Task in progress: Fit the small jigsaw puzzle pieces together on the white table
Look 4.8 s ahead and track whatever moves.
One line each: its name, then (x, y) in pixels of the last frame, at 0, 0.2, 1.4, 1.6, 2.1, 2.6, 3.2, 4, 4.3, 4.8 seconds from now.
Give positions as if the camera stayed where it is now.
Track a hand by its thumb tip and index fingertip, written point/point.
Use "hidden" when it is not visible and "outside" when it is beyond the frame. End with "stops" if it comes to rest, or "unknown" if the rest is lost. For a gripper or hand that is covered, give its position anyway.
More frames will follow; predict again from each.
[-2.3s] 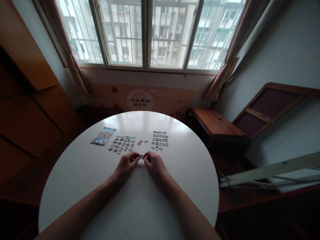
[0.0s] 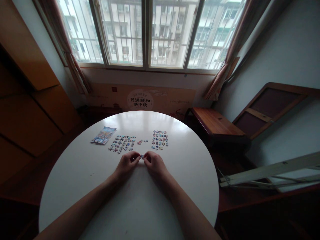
blue-and-white jigsaw piece: (142, 157) (142, 157) (142, 157) (142, 157) (142, 157) (142, 156) (142, 155) (142, 155) (141, 157) (124, 156)
left hand: (140, 157)/(141, 158) (140, 157)/(141, 158) (140, 157)/(141, 159) (140, 157)/(141, 159) (140, 157)/(141, 158) (140, 157)/(141, 157) (142, 158)/(141, 156) (140, 159)/(141, 156) (139, 159)/(139, 158) (124, 156)/(122, 157)

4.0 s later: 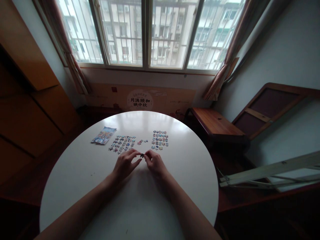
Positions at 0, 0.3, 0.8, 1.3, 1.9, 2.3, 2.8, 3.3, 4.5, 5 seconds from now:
blue-and-white jigsaw piece: (142, 155) (141, 157) (124, 156) (125, 155) (124, 154) (123, 153) hidden hidden hidden hidden
small blue jigsaw piece: (146, 141) (146, 141) (146, 141) (146, 141) (146, 141) (146, 141) (146, 141) (146, 141) hidden (139, 161)
left hand: (140, 159)/(141, 156) (139, 159)/(139, 158) (124, 157)/(122, 157) (125, 156)/(125, 157) (125, 154)/(124, 155) (124, 154)/(125, 154) (136, 156)/(138, 151) (142, 150)/(143, 143) (140, 160)/(144, 159) (138, 162)/(139, 162)

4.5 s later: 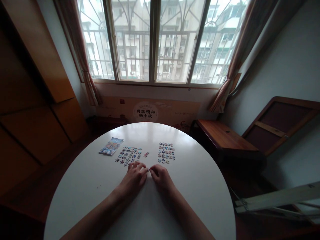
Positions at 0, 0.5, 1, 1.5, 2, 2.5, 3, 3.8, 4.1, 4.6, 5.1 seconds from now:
left hand: (146, 173)/(150, 172) (144, 176)/(145, 176) (143, 177)/(143, 176) (143, 179)/(144, 178) (147, 175)/(149, 173) (147, 173)/(148, 171) (147, 174)/(148, 172) (147, 174)/(149, 173) (147, 174)/(149, 174) (146, 171)/(147, 171) (146, 172)/(147, 171)
right hand: (151, 171)/(149, 173) (151, 172)/(148, 173) (149, 176)/(147, 174) (148, 179)/(146, 176) (150, 172)/(150, 173) (149, 168)/(150, 170) (150, 168)/(150, 170) (150, 169)/(150, 171) (150, 169)/(150, 172) (151, 171)/(149, 169) (149, 174)/(148, 169)

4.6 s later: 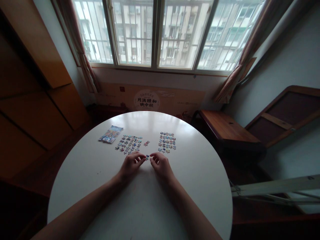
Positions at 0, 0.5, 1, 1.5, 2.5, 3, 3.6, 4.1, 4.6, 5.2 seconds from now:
small blue jigsaw piece: (147, 157) (147, 158) (148, 158) (148, 160) (136, 155) (136, 155) (136, 154) hidden hidden hidden
left hand: (146, 159)/(146, 159) (146, 159)/(147, 159) (146, 159)/(147, 158) (146, 162)/(149, 159) (136, 157)/(138, 155) (136, 157)/(139, 157) (136, 155)/(137, 156) (138, 155)/(139, 155) (147, 150)/(147, 146) (148, 162)/(153, 161)

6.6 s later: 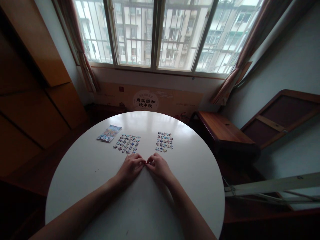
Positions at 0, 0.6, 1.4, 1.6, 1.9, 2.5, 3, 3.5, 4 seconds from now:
reddish patterned jigsaw piece: (146, 163) (146, 162) (147, 157) stops
left hand: (143, 165)/(147, 164) (144, 164)/(147, 163) (145, 163)/(146, 157) (145, 163)/(146, 158) (144, 162)/(145, 159) (143, 161)/(145, 155) (144, 163)/(145, 163) (144, 161)/(144, 162) (145, 161)/(143, 161)
right hand: (147, 165)/(147, 164) (148, 164)/(146, 162) (147, 157)/(147, 154) (146, 157)/(146, 154) stops

